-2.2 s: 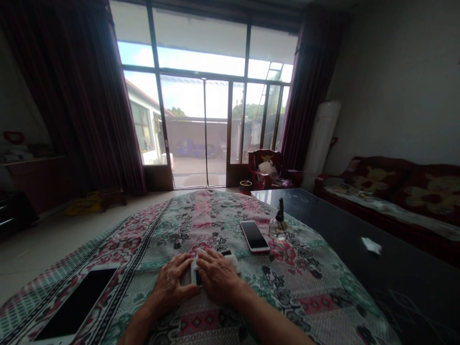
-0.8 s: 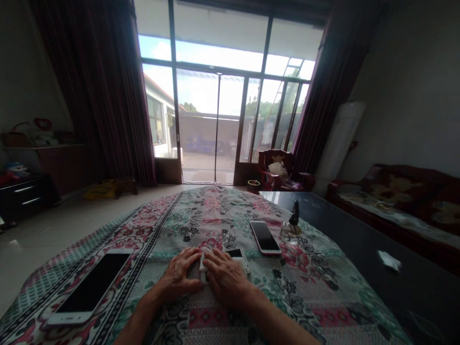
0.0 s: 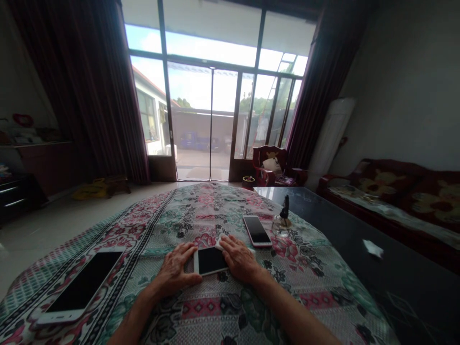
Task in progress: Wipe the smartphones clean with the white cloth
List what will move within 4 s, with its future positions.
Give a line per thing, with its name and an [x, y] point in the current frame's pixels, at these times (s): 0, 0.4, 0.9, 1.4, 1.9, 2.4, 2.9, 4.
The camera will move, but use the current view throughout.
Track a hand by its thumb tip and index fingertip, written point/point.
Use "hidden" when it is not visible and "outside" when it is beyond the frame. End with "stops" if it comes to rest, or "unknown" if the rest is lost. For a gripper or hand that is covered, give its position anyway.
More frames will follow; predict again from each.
white cloth: [221, 242] [228, 261] [226, 244] [213, 260] [207, 260] [201, 250] [201, 263] [202, 247]
right hand: [224, 254]/[218, 243] [236, 280]/[225, 264] [230, 255]/[224, 243] [219, 279]/[211, 262] [210, 283]/[204, 264] [202, 262]/[199, 249] [203, 286]/[195, 270] [206, 260]/[202, 247]

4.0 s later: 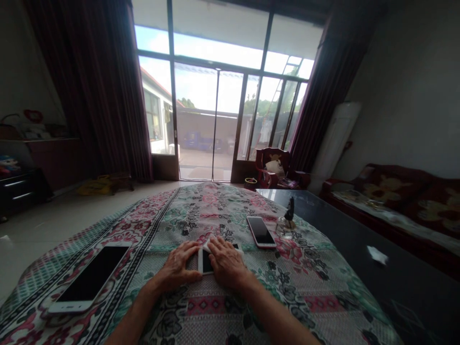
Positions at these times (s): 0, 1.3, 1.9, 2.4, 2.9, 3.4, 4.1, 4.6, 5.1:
white cloth: [207, 245] [230, 245] [207, 260] [206, 260] [209, 247] [223, 257] [230, 261] [219, 257] [208, 249]
right hand: [211, 259]/[206, 246] [234, 259]/[229, 246] [208, 277]/[204, 258] [205, 282]/[203, 260] [209, 259]/[206, 249] [227, 273]/[221, 256] [236, 280]/[229, 260] [221, 280]/[218, 257] [207, 266]/[206, 248]

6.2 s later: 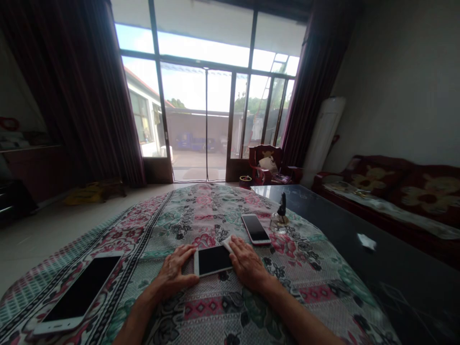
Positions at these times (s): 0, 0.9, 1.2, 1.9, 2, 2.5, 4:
white smartphone: [215, 259] [208, 268] [209, 267] [212, 261] stops
white cloth: [228, 243] [220, 264] [224, 252] [215, 236] [214, 236] [208, 251] [205, 273]
left hand: [194, 276]/[196, 250] [196, 268]/[192, 247] [200, 296]/[194, 250] [200, 286]/[198, 246] [200, 285]/[198, 246] [200, 285]/[200, 246] [200, 291]/[197, 251]
right hand: [232, 256]/[228, 243] [228, 267]/[221, 267] [231, 258]/[224, 254] [219, 242]/[212, 239] [219, 244]/[211, 239] [216, 263]/[206, 255] [214, 288]/[205, 288]

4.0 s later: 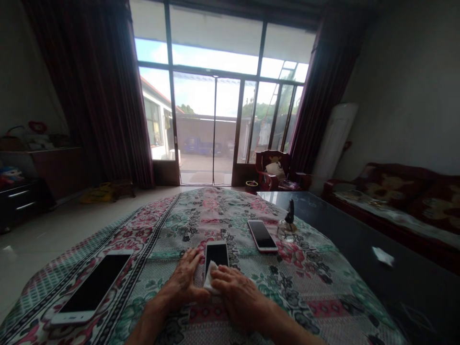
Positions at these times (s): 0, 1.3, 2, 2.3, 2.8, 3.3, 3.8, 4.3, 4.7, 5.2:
white smartphone: [217, 265] [218, 265] [218, 264] [220, 273] [219, 277] [219, 267] [221, 262] [218, 260] [214, 258] [219, 258]
white cloth: [211, 278] [228, 257] [225, 246] [222, 252] [227, 260] [225, 255] [241, 259] [229, 258] [237, 258] [239, 266]
left hand: [205, 297]/[203, 255] [206, 293]/[206, 260] [209, 293]/[206, 264] [209, 285]/[206, 277] [206, 285]/[206, 251] [215, 277]/[205, 252] [218, 273]/[205, 252] [209, 268]/[205, 258] [205, 267]/[200, 255] [202, 267]/[203, 258]
right hand: [219, 294]/[210, 293] [238, 274]/[227, 257] [232, 255]/[222, 249] [229, 259]/[219, 258] [236, 267]/[225, 266] [235, 258]/[223, 257] [250, 269]/[237, 259] [236, 266]/[225, 261] [205, 264]/[203, 258] [248, 274]/[232, 271]

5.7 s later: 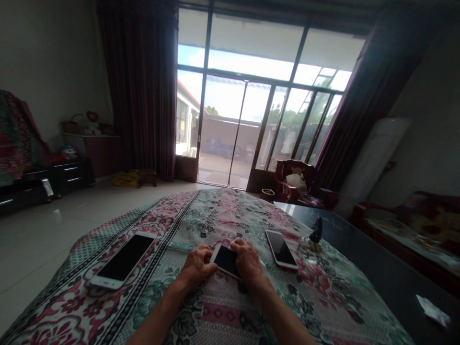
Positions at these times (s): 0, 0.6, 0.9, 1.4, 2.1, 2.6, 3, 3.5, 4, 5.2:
white cloth: [234, 245] [226, 248] [225, 245] [253, 265] [238, 269] [227, 251] [235, 251] [247, 268] [245, 267] [250, 262]
left hand: [213, 265]/[217, 263] [213, 264]/[217, 264] [214, 264]/[217, 263] [215, 264]/[216, 264] [215, 265]/[216, 265] [211, 264]/[214, 261] [212, 263]/[213, 262] [213, 263]/[214, 262] [211, 265]/[215, 263] [222, 276]/[223, 246]
right hand: [237, 253]/[228, 251] [227, 253]/[219, 253] [229, 255]/[219, 253] [257, 271]/[246, 263] [239, 286]/[230, 275] [220, 262]/[216, 260] [237, 256]/[230, 251] [216, 262]/[213, 257] [252, 281]/[238, 271] [260, 274]/[247, 259]

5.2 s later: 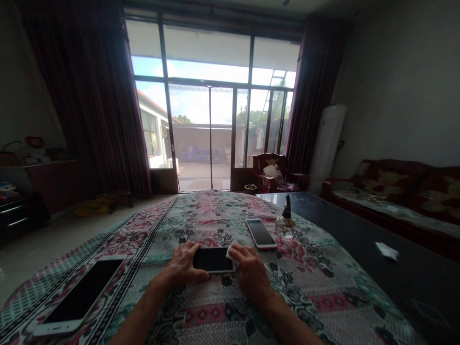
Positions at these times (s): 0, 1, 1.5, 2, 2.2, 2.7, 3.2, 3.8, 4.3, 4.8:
white smartphone: [213, 259] [212, 260] [211, 259] [210, 260] [211, 261] [210, 261] [205, 258] [210, 257] [200, 251] [203, 252]
white cloth: [231, 252] [229, 251] [206, 258] [213, 253] [207, 258] [212, 256] [231, 247] [230, 247] [223, 246] [225, 246]
left hand: [206, 275]/[204, 245] [198, 276]/[200, 248] [197, 276]/[199, 249] [190, 278]/[193, 248] [190, 279]/[193, 249] [191, 278]/[195, 247] [185, 276]/[189, 245] [214, 271]/[214, 245] [207, 260]/[204, 238] [209, 262]/[207, 239]
right hand: [242, 261]/[228, 251] [236, 256]/[224, 253] [212, 266]/[201, 267] [220, 263]/[209, 259] [214, 267]/[202, 266] [220, 264]/[207, 264] [239, 249]/[227, 244] [235, 253]/[226, 251] [227, 255]/[217, 250] [228, 251]/[218, 246]

